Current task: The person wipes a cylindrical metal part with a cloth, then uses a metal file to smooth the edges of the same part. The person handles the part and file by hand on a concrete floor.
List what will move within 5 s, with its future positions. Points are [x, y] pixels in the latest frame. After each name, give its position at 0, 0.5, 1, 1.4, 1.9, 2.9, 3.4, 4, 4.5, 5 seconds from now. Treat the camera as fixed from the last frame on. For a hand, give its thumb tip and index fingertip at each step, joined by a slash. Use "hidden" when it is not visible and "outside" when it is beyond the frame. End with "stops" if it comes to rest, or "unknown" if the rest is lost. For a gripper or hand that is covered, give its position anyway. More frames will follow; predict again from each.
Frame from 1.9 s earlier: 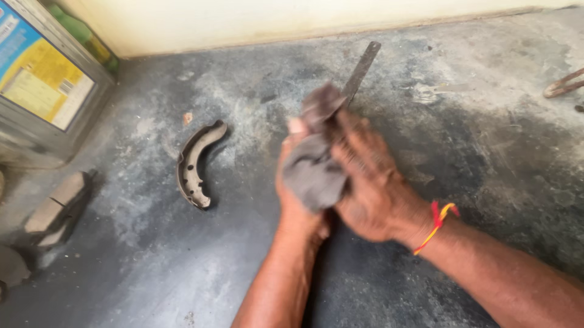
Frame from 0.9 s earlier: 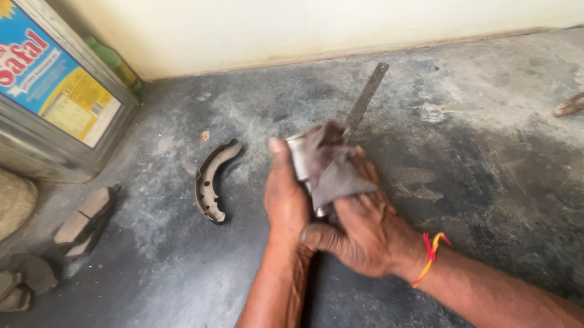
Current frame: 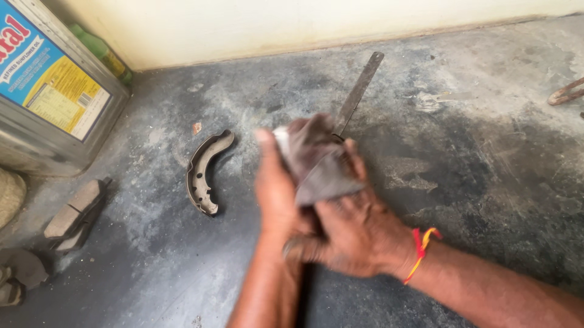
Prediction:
cylindrical stepped steel part: [290, 155] [291, 160] [292, 164] [287, 166] [265, 154] [318, 190] [271, 160] [306, 169] [294, 166] [268, 160]
grey and maroon cloth rag: [319, 159] [334, 146] [366, 135] [322, 156] [309, 165] [324, 152] [330, 165] [330, 148] [319, 160] [310, 168]
left hand: [255, 136]/[309, 130] [289, 131]/[326, 128] [244, 128]/[287, 127] [237, 135]/[310, 125] [225, 132]/[275, 129] [271, 128]/[321, 126] [218, 123]/[265, 129] [266, 133]/[324, 116] [253, 138]/[312, 134] [226, 139]/[284, 127]
right hand: [300, 255]/[289, 145] [301, 237]/[305, 140] [405, 107]/[376, 116] [300, 234]/[301, 177] [296, 278]/[282, 171] [308, 230]/[300, 150] [302, 235]/[306, 206] [311, 219]/[309, 151] [296, 250]/[297, 187] [295, 263]/[292, 180]

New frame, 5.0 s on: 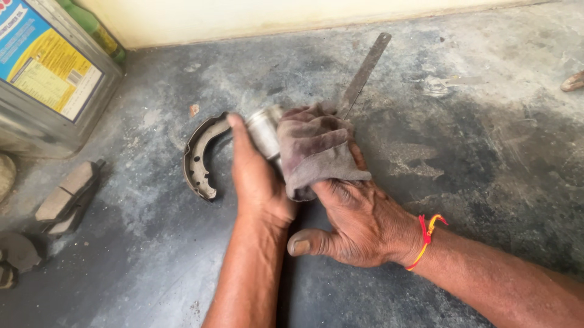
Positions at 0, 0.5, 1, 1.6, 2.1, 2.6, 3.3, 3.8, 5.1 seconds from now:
cylindrical stepped steel part: [271, 142] [274, 137] [318, 170] [283, 144] [294, 145] [314, 157] [318, 154] [289, 156] [268, 138]
grey and maroon cloth rag: [316, 150] [318, 145] [333, 131] [321, 135] [329, 133] [342, 122] [359, 104] [322, 137] [311, 149]
left hand: [226, 118]/[288, 108] [234, 107]/[304, 111] [273, 114]/[321, 112] [225, 114]/[295, 108] [251, 127]/[302, 117] [276, 115]/[327, 128] [269, 107]/[327, 111] [240, 113]/[304, 114] [225, 116]/[291, 110]
right hand: [299, 249]/[297, 163] [293, 254]/[285, 175] [310, 224]/[303, 156] [305, 229]/[302, 131] [311, 221]/[302, 134] [315, 221]/[315, 142] [353, 157]/[331, 106] [302, 241]/[304, 132] [294, 250]/[287, 158]

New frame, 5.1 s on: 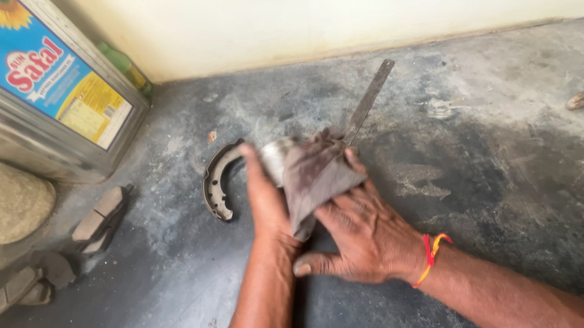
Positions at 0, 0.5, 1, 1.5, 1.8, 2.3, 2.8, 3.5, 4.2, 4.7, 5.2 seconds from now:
cylindrical stepped steel part: [279, 166] [299, 173] [305, 159] [305, 157] [301, 155] [312, 160] [339, 156] [341, 160] [341, 160] [342, 165] [341, 195]
grey and maroon cloth rag: [318, 177] [350, 154] [334, 169] [331, 169] [328, 174] [353, 163] [383, 147] [390, 150] [403, 156] [397, 167] [391, 207]
left hand: [241, 148]/[300, 140] [247, 147]/[282, 133] [266, 145]/[306, 142] [263, 147]/[286, 145] [259, 151]/[280, 133] [340, 149]/[308, 140] [388, 177]/[321, 128] [386, 179]/[342, 135] [397, 169]/[344, 139] [385, 199]/[361, 146] [377, 233]/[373, 171]
right hand: [304, 271]/[296, 185] [363, 155]/[342, 136] [319, 215]/[312, 190] [328, 198]/[325, 180] [315, 196]/[330, 171] [335, 179]/[346, 166] [338, 185]/[342, 155] [344, 182]/[349, 151] [344, 176]/[351, 153] [339, 213]/[345, 156] [355, 251]/[327, 195]

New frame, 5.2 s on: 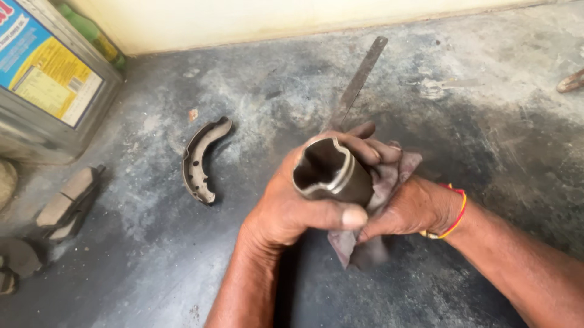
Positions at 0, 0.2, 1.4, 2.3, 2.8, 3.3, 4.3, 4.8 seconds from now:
cylindrical stepped steel part: [332, 173] [334, 136] hidden hidden hidden [291, 149] [280, 120] hidden
grey and maroon cloth rag: [385, 187] [402, 147] [332, 173] [354, 154] [375, 121] [335, 167] [327, 171] [348, 155]
left hand: [373, 213]/[368, 147] [387, 148]/[345, 116] [254, 116]/[301, 124] [306, 122]/[335, 124] [281, 111]/[323, 115] [252, 122]/[311, 127] [257, 118]/[305, 118] [289, 115]/[326, 113]
right hand: [346, 233]/[316, 175] [344, 167]/[343, 136] [315, 199]/[306, 171] [330, 185]/[317, 123] [370, 123]/[351, 113] [308, 197]/[304, 181] [295, 203]/[301, 182] [316, 180]/[315, 165]

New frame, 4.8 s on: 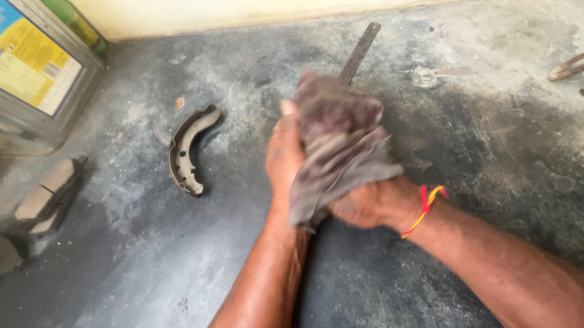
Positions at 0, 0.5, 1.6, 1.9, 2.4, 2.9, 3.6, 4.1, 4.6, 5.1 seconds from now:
cylindrical stepped steel part: hidden hidden [266, 134] [305, 128] [278, 122] [272, 132] [275, 124] [277, 121] [278, 118] [280, 115]
grey and maroon cloth rag: [339, 146] [346, 143] [321, 165] [346, 143] [325, 162] [326, 162] [330, 162] [340, 142] [343, 136] [328, 155]
left hand: [279, 103]/[317, 102] [296, 108]/[320, 109] [219, 105]/[271, 106] [265, 108]/[337, 99] [243, 102]/[294, 103] [241, 95]/[302, 97] [226, 93]/[278, 92] [273, 98]/[326, 96] [285, 100]/[335, 109] [252, 107]/[303, 108]
right hand: [306, 171]/[306, 156] [316, 166]/[306, 155] [306, 223]/[299, 197] [324, 173]/[314, 158] [298, 219]/[305, 197] [304, 210]/[293, 195] [311, 206]/[301, 190] [314, 173]/[308, 168] [311, 167]/[313, 160] [297, 198]/[307, 193]

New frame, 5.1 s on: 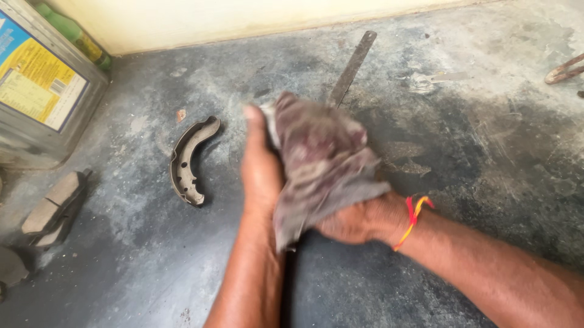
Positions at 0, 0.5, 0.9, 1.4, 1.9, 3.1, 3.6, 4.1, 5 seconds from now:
cylindrical stepped steel part: [272, 126] [254, 129] [311, 133] [268, 137] [295, 164] [288, 142] [299, 127] [304, 138] [281, 131]
grey and maroon cloth rag: [321, 164] [310, 174] [345, 140] [358, 140] [353, 151] [421, 95] [350, 149] [352, 187] [329, 160]
left hand: [243, 120]/[295, 118] [214, 95]/[269, 84] [283, 113]/[322, 110] [232, 106]/[260, 99] [272, 109]/[329, 133] [258, 116]/[273, 130] [328, 115]/[307, 113] [351, 136]/[340, 144] [287, 98]/[294, 112]
right hand: [291, 208]/[302, 202] [287, 233]/[281, 208] [312, 165]/[306, 157] [351, 134]/[343, 126] [311, 179]/[309, 149] [349, 110]/[340, 121] [312, 157]/[319, 148] [354, 142]/[302, 162] [304, 177]/[316, 141]

